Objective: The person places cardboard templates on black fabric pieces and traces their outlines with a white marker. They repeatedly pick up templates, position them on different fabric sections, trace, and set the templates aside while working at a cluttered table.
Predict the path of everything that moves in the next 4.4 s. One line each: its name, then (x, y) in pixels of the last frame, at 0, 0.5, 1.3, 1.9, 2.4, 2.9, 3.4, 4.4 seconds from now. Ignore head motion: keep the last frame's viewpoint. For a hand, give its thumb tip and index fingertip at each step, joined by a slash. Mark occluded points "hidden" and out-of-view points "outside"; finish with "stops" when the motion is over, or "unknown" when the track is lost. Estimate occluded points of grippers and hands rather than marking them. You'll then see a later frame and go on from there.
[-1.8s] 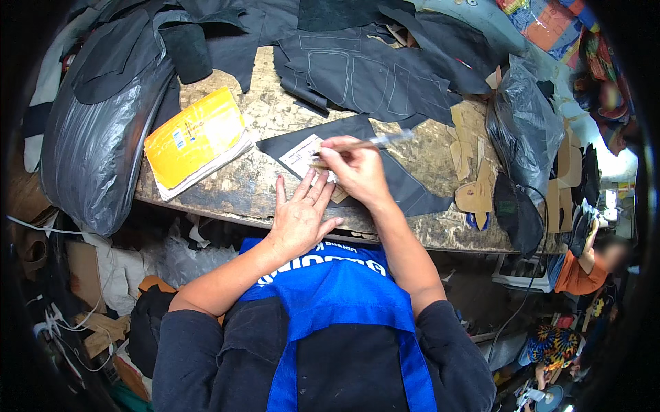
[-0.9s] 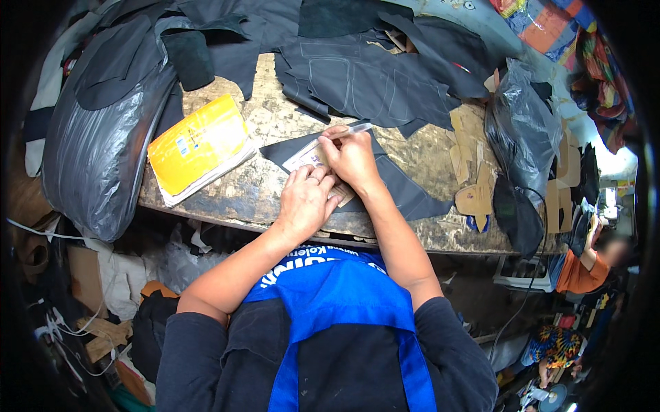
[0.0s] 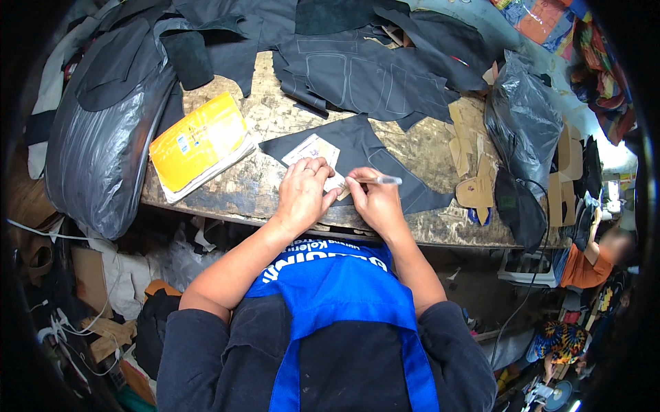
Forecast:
white marker pen: (375, 180) (359, 211) (319, 163) (364, 182) (401, 171) (368, 151) (342, 197) (470, 207)
L-shaped cardboard template: (318, 161) (318, 160) (322, 157) (318, 166) (323, 167) (305, 186) (306, 186) (477, 165)
left hand: (336, 191)/(331, 173) (337, 191)/(331, 174) (304, 101)/(312, 134) (313, 118)/(314, 143) (318, 181)/(320, 171) (308, 216)/(302, 196) (309, 216)/(301, 196) (288, 158)/(276, 149)
right hand: (350, 180)/(351, 177) (349, 197)/(351, 194) (290, 166)/(291, 162) (336, 192)/(338, 192) (357, 180)/(357, 183) (334, 150)/(335, 150) (331, 171)/(332, 163) (464, 192)/(486, 194)

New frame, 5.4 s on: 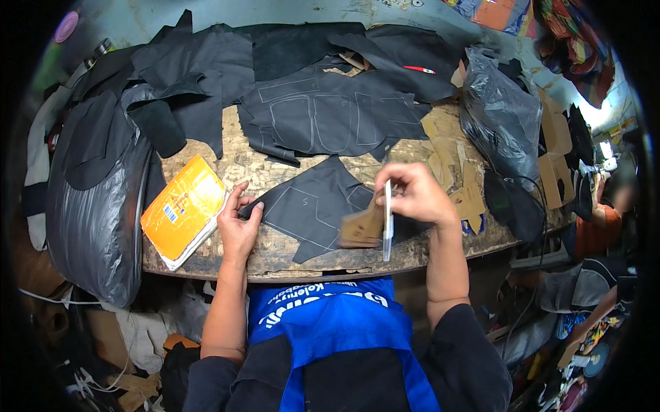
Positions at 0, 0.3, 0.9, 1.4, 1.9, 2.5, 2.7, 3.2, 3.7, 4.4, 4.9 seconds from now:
white marker pen: (388, 218) (362, 241) (430, 226) (401, 214) (413, 211) (405, 221) (408, 223) (410, 219) (413, 211) stops
L-shaped cardboard template: (364, 227) (332, 218) (407, 189) (383, 183) (398, 179) stops
black leather piece with traced outlines: (326, 206) (341, 201) (342, 112) stops
triangular black leather piece with suede back: (204, 126) (204, 126) hidden hidden hidden (209, 135) (207, 138) (292, 142) (297, 181) (303, 153) (254, 181)
left hand: (259, 205)/(245, 182) (273, 210)/(266, 196) (221, 61)/(238, 84) (234, 121)/(224, 118) (222, 101)/(221, 92) (210, 120)/(195, 110) (215, 126)/(200, 115) (250, 166)/(257, 140) (290, 176)/(286, 164) (237, 169)/(270, 141) (227, 160)/(228, 153)
right hand: (380, 202)/(377, 190) (360, 222)/(366, 211) (425, 206)/(436, 204) (403, 200)/(413, 188) (416, 198)/(428, 191) (398, 207)/(414, 200) (403, 206)/(416, 200) stops

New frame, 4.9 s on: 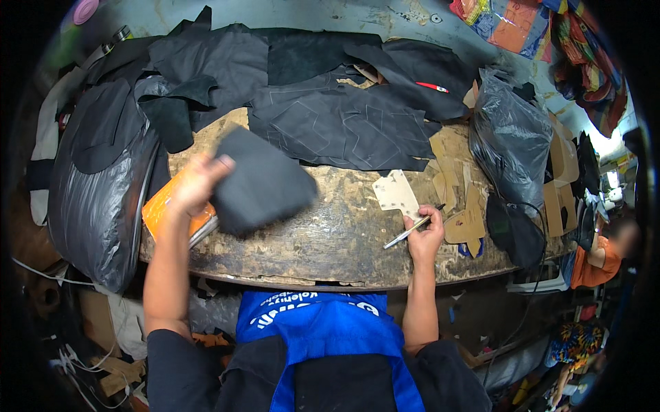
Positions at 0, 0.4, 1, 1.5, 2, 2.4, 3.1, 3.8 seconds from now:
white marker pen: (410, 230) (410, 233) (408, 235) (407, 234) (405, 227) (427, 198) (393, 99) (432, 99)
triangular black leather piece with suede back: (258, 183) (210, 162) stops
large black leather piece: (309, 56) (309, 56) (313, 47) (299, 38) (243, 74) (256, 159) (182, 64) (192, 50)
left hand: (232, 162)/(234, 154) (246, 87)/(234, 75) (282, 64)/(277, 65) (295, 24)/(280, 8) outside (171, 58)/(196, 44) (127, 81)/(113, 87) (336, 191)/(336, 170)
right hand: (406, 219)/(420, 214) (406, 222)/(419, 216) (404, 222)/(418, 217) (403, 223)/(417, 217) (402, 213)/(419, 207) (388, 188)/(384, 152) (387, 96)/(402, 74) (423, 86)/(430, 83)

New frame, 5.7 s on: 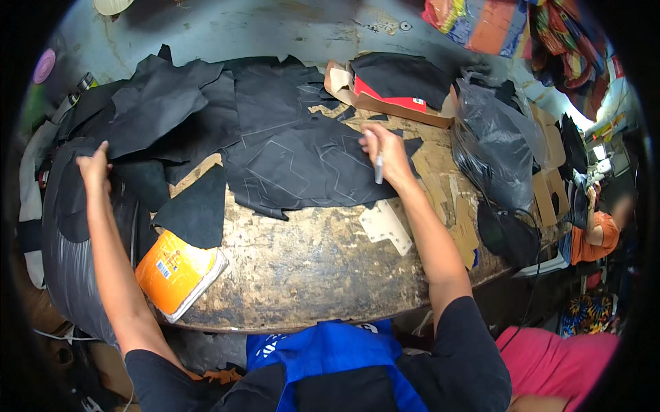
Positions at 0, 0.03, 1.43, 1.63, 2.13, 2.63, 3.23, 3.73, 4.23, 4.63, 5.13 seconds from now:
white marker pen: (378, 163) (369, 155) (290, 265) (380, 239) (360, 235) (390, 164) (382, 96) (365, 136) (277, 215) (305, 215) (385, 236)
irregular black leather scrap with green suede back: hidden hidden (267, 171) (270, 191) (291, 219) (261, 76) stops
long black leather piece: (144, 180) (144, 180) (144, 180) (144, 180) (144, 180) (144, 180) (144, 180) (144, 180) (149, 168) (182, 169) (293, 225)
left hand: (107, 133)/(83, 147) (107, 136)/(74, 159) (169, 187)/(219, 167) (169, 213)/(233, 171) (292, 223)/(285, 200) (241, 142)/(209, 126) (233, 182)/(210, 168) (195, 182)/(188, 170) (144, 164)/(142, 166) (79, 169)/(109, 156) (306, 304)/(228, 225)
right hand: (365, 133)/(364, 130) (354, 126)/(353, 122) (260, 259)/(264, 239) (295, 196)/(302, 180) (327, 215)/(328, 201) (380, 132)/(382, 130) (388, 92)/(389, 86) (351, 104)/(361, 96) (255, 215)/(256, 193) (261, 193)/(253, 147) (329, 189)/(320, 187)

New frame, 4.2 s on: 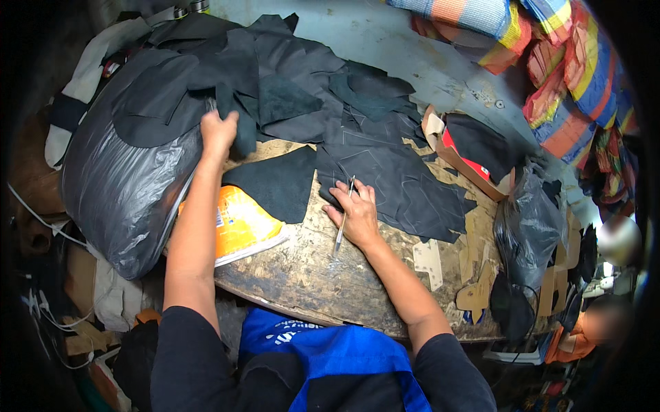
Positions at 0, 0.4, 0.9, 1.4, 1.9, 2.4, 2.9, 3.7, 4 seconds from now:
white marker pen: (343, 218) (404, 228) (453, 266) (518, 275) (498, 273) (437, 286) (328, 259) (292, 262) (202, 198)
long black leather piece: (237, 118) (330, 143) (389, 233) (420, 222) (386, 217) (327, 279) hidden hidden hidden
yellow-orange book: (235, 225) (235, 225) (235, 225) (235, 225) (235, 225) (235, 225) (235, 225) (256, 256) (259, 259)
left hand: (237, 112)/(232, 113) (235, 75)/(278, 88) (360, 302)/(326, 209) (313, 216)/(319, 210) (261, 181)/(272, 168) (264, 266)/(273, 248) (174, 234)/(144, 192) (141, 219)/(133, 220) (141, 222)/(136, 226)
right hand: (323, 210)/(333, 191) (390, 196)/(380, 156) (434, 215)/(426, 212) (522, 215)/(500, 197) (477, 231)/(500, 201) (409, 265)/(409, 248) (300, 247)/(304, 221) (267, 268)/(283, 251) (212, 193)/(226, 185)

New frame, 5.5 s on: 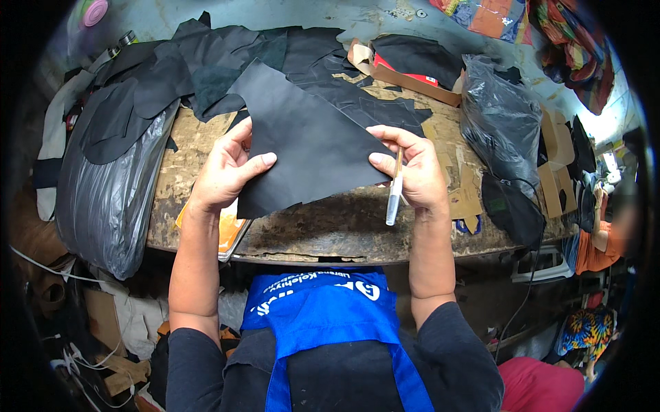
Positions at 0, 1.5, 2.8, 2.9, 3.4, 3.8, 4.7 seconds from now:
white marker pen: (396, 185) (406, 218) (320, 198) (321, 198) (346, 170) (371, 175) (405, 216)
L-shaped cardboard template: hidden (345, 207) (352, 208) (352, 208) (329, 216) (336, 210) (346, 210)
pointed black leather piece: (302, 144) (319, 201) stops
left hand: (278, 159)/(278, 114) (361, 271)/(363, 239) (352, 284)/(351, 247) (351, 284)/(350, 248) (352, 274)/(346, 230) (353, 268)/(347, 223) (355, 209)/(352, 206)
right hand: (367, 159)/(365, 130) (404, 193)/(403, 189) (301, 216)/(303, 214) (300, 211)/(301, 210) (327, 185)/(333, 187) (345, 185)/(349, 184) (376, 221)/(377, 224)

